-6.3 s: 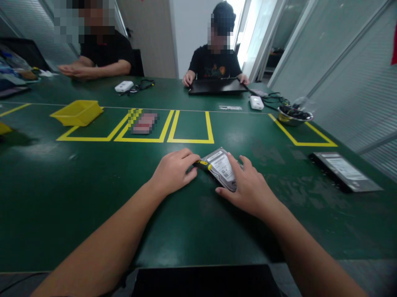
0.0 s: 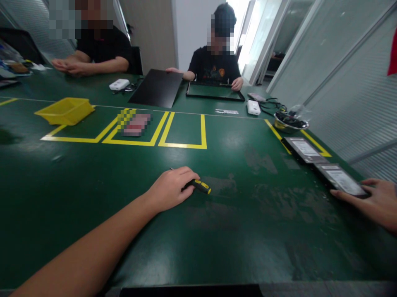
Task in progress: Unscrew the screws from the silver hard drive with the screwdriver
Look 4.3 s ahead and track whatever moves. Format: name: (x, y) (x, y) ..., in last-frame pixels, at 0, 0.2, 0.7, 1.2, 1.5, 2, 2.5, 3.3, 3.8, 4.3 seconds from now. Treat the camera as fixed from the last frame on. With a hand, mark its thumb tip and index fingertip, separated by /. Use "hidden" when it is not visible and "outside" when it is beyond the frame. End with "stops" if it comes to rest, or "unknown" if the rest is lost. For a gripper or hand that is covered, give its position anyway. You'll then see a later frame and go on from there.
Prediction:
black and yellow screwdriver: (198, 184) (198, 184) (199, 185) (198, 185) (198, 185) (197, 184) (201, 181) (217, 181) (223, 182) (223, 181)
silver hard drive: (341, 180) (338, 178) (329, 182) (327, 183) stops
left hand: (192, 186)/(199, 181) (192, 186)/(199, 181) (192, 186)/(199, 181) (192, 186)/(199, 181) (192, 186)/(198, 181) (192, 185)/(198, 181) (196, 182)/(205, 176) (213, 181)/(222, 178) (217, 180)/(227, 178) (218, 179)/(228, 176)
right hand: (334, 182)/(358, 184) (332, 181)/(355, 182) (324, 187)/(349, 185) unknown

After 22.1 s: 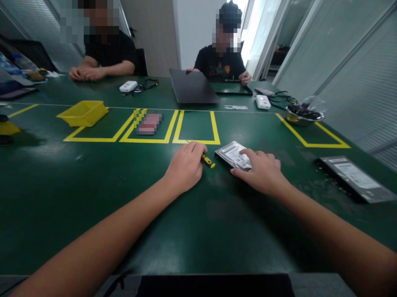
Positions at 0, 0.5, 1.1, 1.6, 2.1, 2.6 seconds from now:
silver hard drive: (236, 158) (205, 167) (186, 176) (186, 175) (187, 176) (191, 176)
black and yellow screwdriver: (205, 159) (197, 161) (193, 161) (205, 171) (223, 165) (230, 165)
left hand: (199, 160)/(206, 154) (191, 160)/(199, 154) (186, 159)/(195, 153) (196, 167)/(204, 163) (194, 168)/(197, 154) (195, 165)/(197, 153)
right hand: (233, 169)/(242, 154) (193, 192)/(206, 169) (204, 183)/(204, 176) (203, 179)/(201, 159) (218, 167)/(213, 163) (227, 169)/(225, 166)

